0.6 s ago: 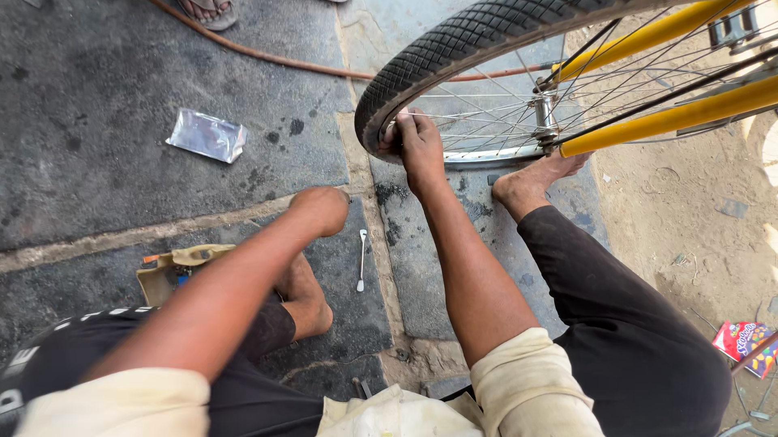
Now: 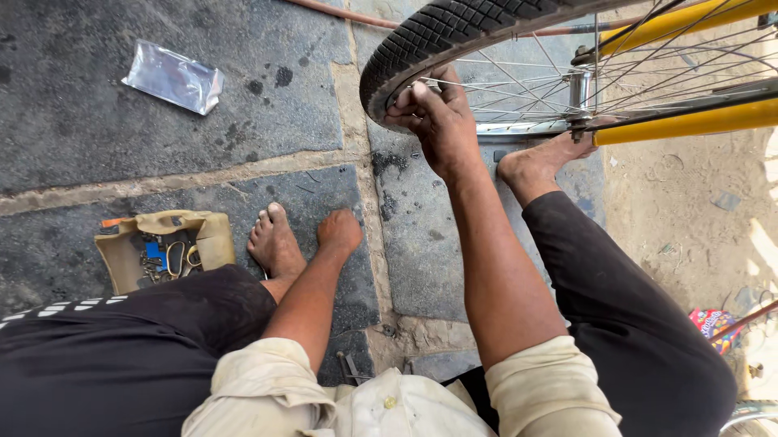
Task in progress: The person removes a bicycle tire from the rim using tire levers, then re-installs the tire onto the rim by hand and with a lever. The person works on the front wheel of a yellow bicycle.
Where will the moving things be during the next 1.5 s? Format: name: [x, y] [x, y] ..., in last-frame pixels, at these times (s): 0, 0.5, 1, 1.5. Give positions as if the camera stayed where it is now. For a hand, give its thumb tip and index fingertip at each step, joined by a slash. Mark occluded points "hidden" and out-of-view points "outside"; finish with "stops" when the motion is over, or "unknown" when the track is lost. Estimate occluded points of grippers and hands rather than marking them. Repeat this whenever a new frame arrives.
small metal tire lever: [261, 150] [162, 58] hidden hidden
left hand: [348, 220]/[349, 219] [176, 120]/[174, 116] [210, 254]/[215, 248] [305, 271]/[308, 270]
right hand: [420, 79]/[416, 70] [430, 66]/[424, 69] [461, 40]/[451, 39] [471, 41]/[459, 48]

